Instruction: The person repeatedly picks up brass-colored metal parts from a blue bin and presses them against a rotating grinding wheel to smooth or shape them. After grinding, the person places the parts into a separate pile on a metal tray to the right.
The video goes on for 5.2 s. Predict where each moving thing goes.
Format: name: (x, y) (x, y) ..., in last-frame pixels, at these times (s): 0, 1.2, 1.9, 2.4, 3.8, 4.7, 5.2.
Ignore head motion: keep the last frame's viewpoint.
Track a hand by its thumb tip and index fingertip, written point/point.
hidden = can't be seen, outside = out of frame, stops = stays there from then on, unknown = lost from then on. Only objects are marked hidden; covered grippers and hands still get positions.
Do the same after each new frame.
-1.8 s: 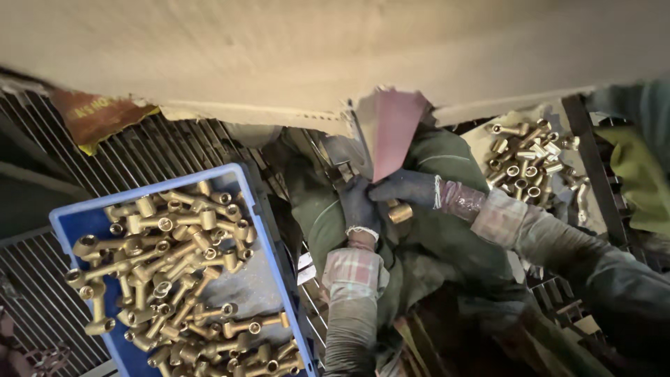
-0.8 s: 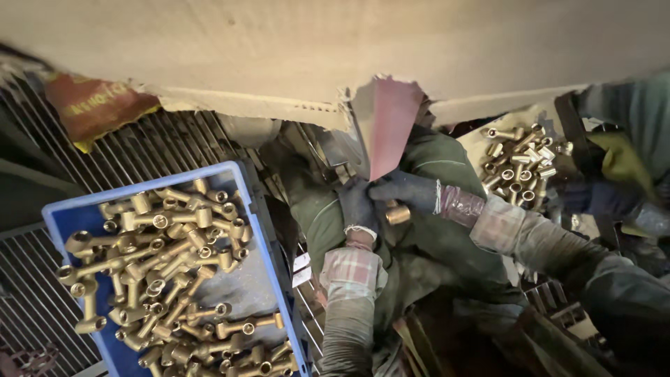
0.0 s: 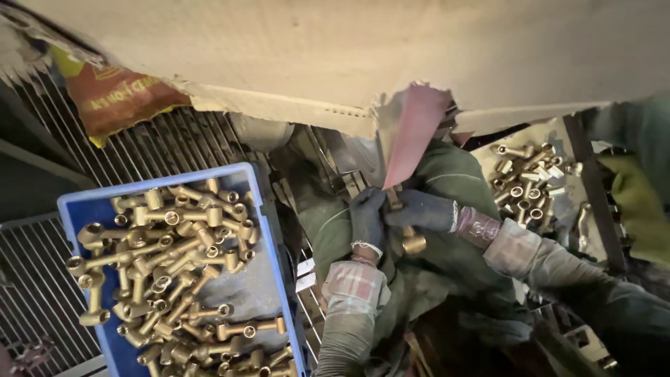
long brass fitting with three sockets: (399, 213) (408, 227) (393, 200) (406, 226) (393, 202) (396, 206) (402, 224)
left hand: (381, 191)/(386, 188) (395, 209)/(391, 211) (376, 184)/(383, 186) (390, 206)/(386, 207) (373, 185)/(380, 192) (374, 188)/(380, 195) (384, 203)/(386, 211)
right hand: (391, 220)/(384, 217) (394, 246)/(393, 229) (382, 201)/(384, 208) (394, 246)/(393, 231) (381, 209)/(386, 213) (388, 220)/(395, 219) (396, 243)/(401, 234)

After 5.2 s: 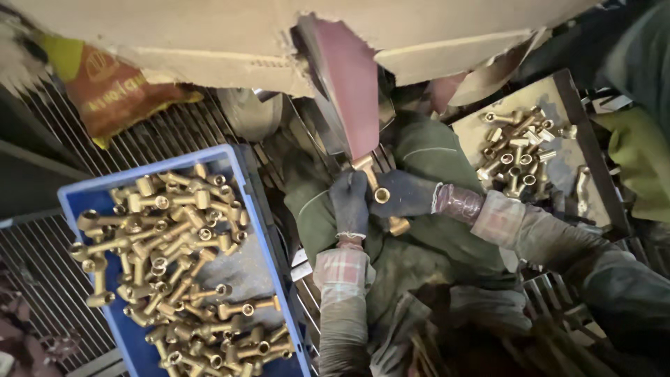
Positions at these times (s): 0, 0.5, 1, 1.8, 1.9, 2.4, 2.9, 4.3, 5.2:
long brass fitting with three sockets: (381, 195) (375, 179) (405, 208) (377, 218) (373, 213) (420, 173) (388, 132) (438, 188) (390, 125)
left hand: (361, 175)/(364, 183) (358, 164)/(361, 172) (401, 216)/(393, 205) (395, 229)/(375, 201) (386, 218)/(365, 193) (390, 208)/(385, 194) (369, 154)/(372, 164) (390, 219)/(393, 215) (372, 156)/(378, 163)
right hand: (375, 213)/(381, 205) (370, 199)/(370, 198) (400, 230)/(391, 214) (391, 216)/(388, 191) (395, 222)/(382, 212) (412, 187)/(399, 181) (376, 135)/(370, 136) (444, 195)/(409, 197) (380, 124)/(384, 133)

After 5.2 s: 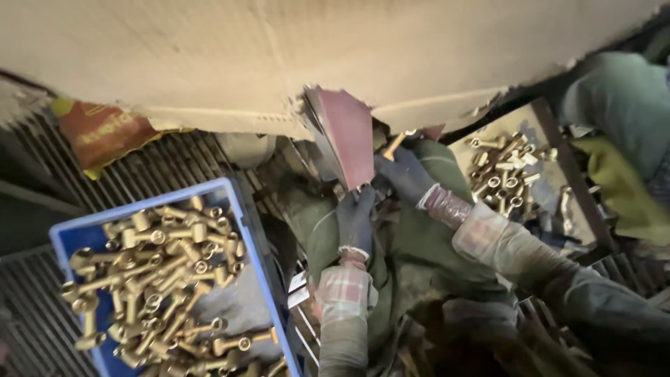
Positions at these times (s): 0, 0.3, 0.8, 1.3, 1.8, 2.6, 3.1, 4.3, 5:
long brass fitting with three sockets: (384, 158) (381, 162) (388, 165) (429, 217) (388, 167) (403, 243) (376, 215) stops
left hand: (369, 188)/(374, 194) (366, 187)/(370, 194) (364, 185)/(368, 195) (399, 248)/(382, 225) (366, 191)/(370, 192) (386, 236)/(385, 219) (359, 197)/(363, 204) (357, 193)/(363, 193) (358, 189)/(359, 200)
right hand: (375, 158)/(379, 165) (376, 162)/(374, 168) (379, 165)/(378, 169) (425, 228)/(410, 208) (380, 167)/(381, 184) (392, 260)/(386, 248) (371, 228)/(369, 222) (364, 220)/(367, 222) (364, 223)/(365, 221)

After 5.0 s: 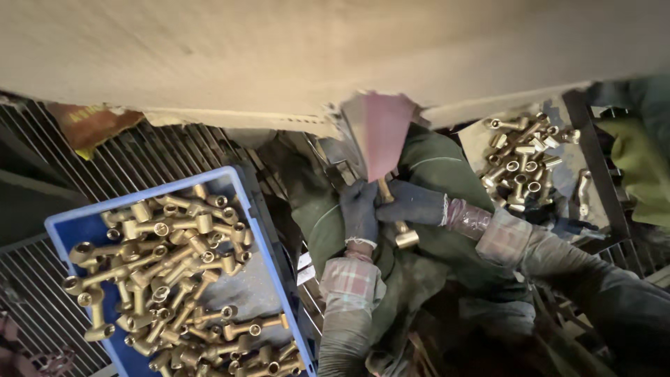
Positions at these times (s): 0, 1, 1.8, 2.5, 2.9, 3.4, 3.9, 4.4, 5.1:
long brass fitting with three sockets: (393, 208) (391, 209) (389, 215) (391, 218) (387, 200) (421, 236) (403, 257) (394, 224) (380, 193)
left hand: (372, 178)/(373, 190) (369, 186)/(373, 189) (371, 194)/(376, 196) (373, 201)/(374, 199) (364, 186)/(368, 185) (391, 230)/(387, 211) (413, 258)/(398, 247) (375, 202)/(379, 204) (364, 186)/(369, 183)
right hand: (379, 215)/(379, 212) (379, 217)/(374, 211) (380, 230)/(383, 222) (385, 232)/(386, 223) (375, 207)/(381, 207) (413, 254)/(416, 247) (402, 288)/(395, 245) (390, 251)/(381, 228) (373, 205)/(375, 207)

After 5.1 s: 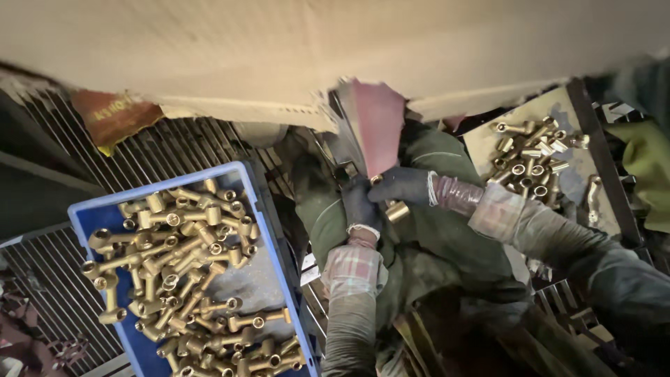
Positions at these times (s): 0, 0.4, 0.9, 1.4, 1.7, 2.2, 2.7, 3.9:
long brass fitting with three sockets: (381, 186) (394, 211) (385, 186) (398, 208) (397, 200) (403, 207) (403, 263) (411, 208)
left hand: (366, 180)/(371, 177) (375, 192)/(378, 185) (371, 180)/(374, 181) (381, 190)/(380, 186) (378, 181)/(382, 184) (382, 187)/(384, 189) (391, 267)/(386, 244) (379, 204)/(382, 191)
right hand: (373, 197)/(376, 200) (388, 227)/(397, 216) (372, 193)/(373, 199) (391, 224)/(395, 213) (385, 218)/(390, 215) (394, 230)/(391, 216) (402, 288)/(390, 271) (409, 224)/(404, 223)

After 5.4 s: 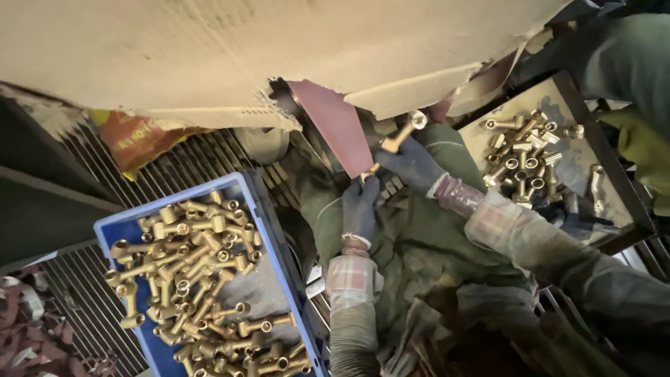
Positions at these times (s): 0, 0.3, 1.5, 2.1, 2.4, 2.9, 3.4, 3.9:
long brass fitting with three sockets: (388, 149) (379, 140) (383, 143) (440, 206) (423, 188) (386, 147) stops
left hand: (374, 178)/(378, 173) (371, 167)/(376, 173) (369, 169)/(375, 170) (400, 237)/(411, 245) (397, 220)/(392, 214) (368, 170)/(371, 180) (370, 171)/(376, 185) (369, 170)/(377, 179)
right hand: (379, 156)/(377, 150) (369, 145)/(365, 130) (374, 148)/(371, 142) (446, 210)/(426, 205) (414, 198)/(405, 199) (376, 148)/(375, 155) (373, 146)/(377, 136) (377, 146)/(381, 146)

